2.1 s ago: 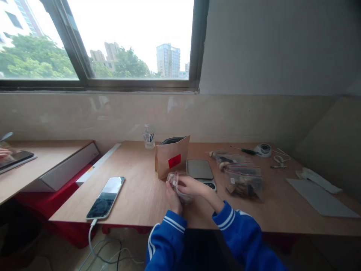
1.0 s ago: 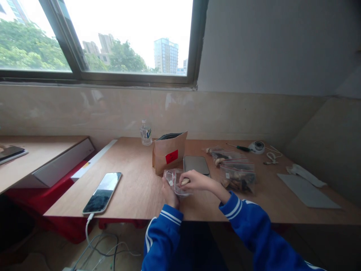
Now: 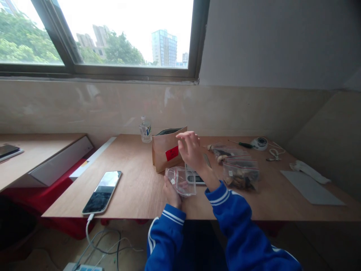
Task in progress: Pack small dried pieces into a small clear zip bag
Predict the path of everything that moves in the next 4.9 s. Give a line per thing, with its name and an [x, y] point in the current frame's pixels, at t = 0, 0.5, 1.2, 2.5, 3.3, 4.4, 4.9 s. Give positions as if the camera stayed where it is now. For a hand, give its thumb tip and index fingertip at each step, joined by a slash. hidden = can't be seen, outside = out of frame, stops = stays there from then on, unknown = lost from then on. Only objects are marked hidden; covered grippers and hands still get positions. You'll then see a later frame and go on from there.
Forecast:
small clear zip bag: [181, 181] [181, 187] [180, 181] [193, 199] [209, 210] [202, 206] [165, 192]
left hand: [166, 175]/[173, 173] [166, 175]/[177, 178] [167, 175]/[177, 175] [183, 183]/[185, 177] [199, 184]/[201, 188] [194, 201]/[193, 197] [157, 198]/[149, 190]
right hand: [181, 143]/[175, 141] [181, 187]/[178, 191] [185, 177]/[183, 180] [196, 184]/[195, 183] [217, 183]/[215, 184] [217, 189]/[214, 181] [229, 187]/[235, 199]

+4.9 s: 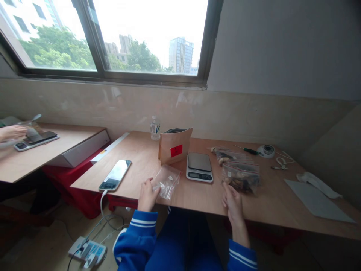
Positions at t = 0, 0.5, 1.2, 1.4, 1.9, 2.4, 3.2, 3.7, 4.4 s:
clear zip bag with dark and tan pieces: [238, 181] [233, 176] [211, 164] [183, 173] [187, 181] [195, 194] [195, 192] [193, 188] [192, 180]
left hand: [158, 185]/[153, 178] [175, 189]/[174, 178] [194, 184]/[197, 188] [191, 187]/[196, 184] [195, 186]/[200, 190] [195, 186]/[195, 197] [198, 188]/[197, 200] [198, 187]/[197, 197] [199, 181]/[201, 187]
right hand: [223, 183]/[229, 196] [235, 171]/[232, 166] [214, 173]/[214, 176] [191, 183]/[186, 181] [196, 192]/[191, 184] [197, 190]/[194, 194] [198, 193]/[195, 194] [201, 190]/[196, 189] [199, 183]/[199, 185]

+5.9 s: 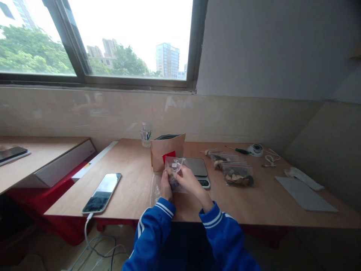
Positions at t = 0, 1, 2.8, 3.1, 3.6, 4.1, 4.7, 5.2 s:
clear zip bag with dark and tan pieces: [176, 173] hidden [183, 177] [179, 183] [181, 178] [176, 179] [177, 177] [175, 176]
tan dried piece: hidden hidden [155, 175] [142, 163] hidden hidden hidden hidden
right hand: [175, 172]/[170, 170] [180, 163]/[179, 161] [159, 178]/[156, 179] [146, 161]/[142, 162] [170, 137]/[166, 134] [181, 169]/[179, 177] [172, 186]/[173, 184] [172, 183]/[172, 180]

